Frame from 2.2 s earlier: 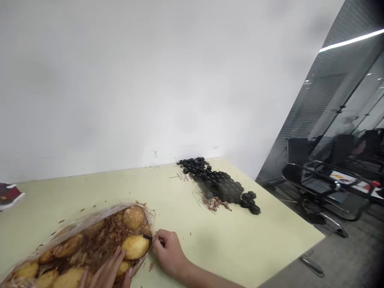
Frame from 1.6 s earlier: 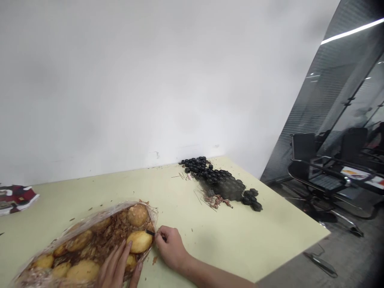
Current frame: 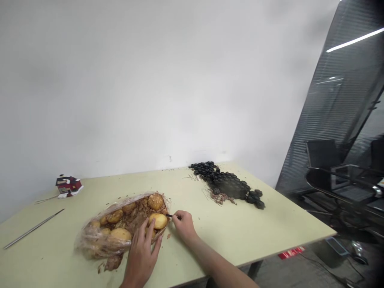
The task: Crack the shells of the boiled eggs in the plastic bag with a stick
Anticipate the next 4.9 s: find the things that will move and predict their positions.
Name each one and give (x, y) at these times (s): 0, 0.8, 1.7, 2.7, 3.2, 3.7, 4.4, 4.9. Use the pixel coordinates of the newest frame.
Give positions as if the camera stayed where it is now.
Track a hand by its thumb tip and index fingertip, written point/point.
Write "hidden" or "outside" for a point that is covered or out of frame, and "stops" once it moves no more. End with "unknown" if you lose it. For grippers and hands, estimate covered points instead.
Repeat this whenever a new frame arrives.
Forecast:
short dark stick: (172, 216) (170, 217) (168, 222) (166, 226) (170, 220) (167, 224) (172, 218) (172, 217)
left hand: (159, 237)/(154, 219) (156, 237)/(153, 220) (159, 240)/(155, 221) (157, 241)/(155, 223) (158, 241)/(154, 223) (158, 241)/(154, 223) (156, 218)/(153, 217) (157, 228)/(156, 215)
right hand: (168, 214)/(170, 216) (171, 218)/(172, 226) (170, 221)/(169, 228) (168, 227)/(166, 232) (171, 223)/(169, 231) (170, 223)/(169, 232) (173, 217)/(173, 228) (173, 218)/(174, 229)

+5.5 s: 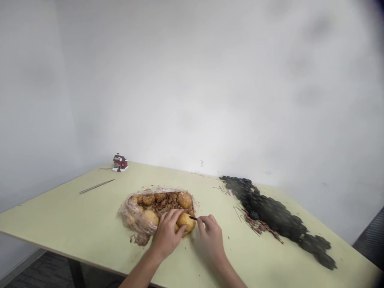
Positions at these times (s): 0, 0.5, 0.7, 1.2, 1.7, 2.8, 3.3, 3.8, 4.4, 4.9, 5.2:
left hand: (184, 224)/(184, 210) (183, 224)/(184, 213) (181, 224)/(182, 214) (180, 228)/(182, 215) (184, 228)/(185, 221) (185, 227)/(185, 215) stops
right hand: (200, 217)/(196, 223) (200, 215)/(198, 222) (200, 217)/(198, 226) (197, 220)/(193, 225) (198, 218)/(196, 228) stops

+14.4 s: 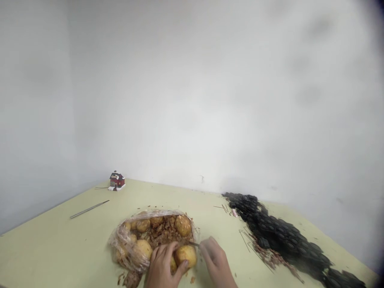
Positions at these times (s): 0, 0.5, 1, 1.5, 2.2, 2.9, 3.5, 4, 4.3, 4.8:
short dark stick: (197, 245) (197, 252) (195, 259) (193, 260) (191, 262) (195, 257) (191, 263) (190, 262) (194, 259) (192, 262)
left hand: (183, 260)/(178, 244) (185, 267)/(181, 252) (184, 269)/(181, 253) stops
right hand: (200, 244)/(199, 256) (200, 253)/(198, 261) (201, 257)/(198, 266) (199, 259)/(197, 270) (196, 263)/(195, 274) (199, 260)/(198, 270) (196, 261)/(196, 274) (194, 261)/(194, 273) (197, 258)/(196, 269) (197, 258)/(196, 270)

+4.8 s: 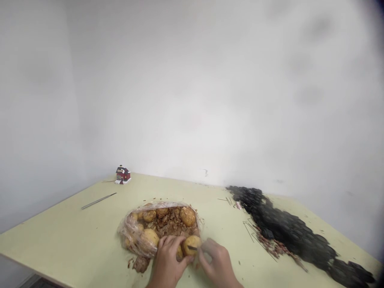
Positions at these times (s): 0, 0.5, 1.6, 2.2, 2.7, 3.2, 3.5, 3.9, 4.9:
short dark stick: (197, 250) (196, 250) (195, 247) (194, 246) (194, 248) (198, 247) (199, 245) (208, 233) (201, 240)
right hand: (202, 246)/(201, 257) (199, 248)/(199, 260) (199, 246)/(194, 250) (199, 246)/(193, 245) (199, 245)/(194, 250) (202, 245)/(197, 250) (203, 241)/(199, 247) (211, 230)/(208, 235) (205, 237)/(201, 240)

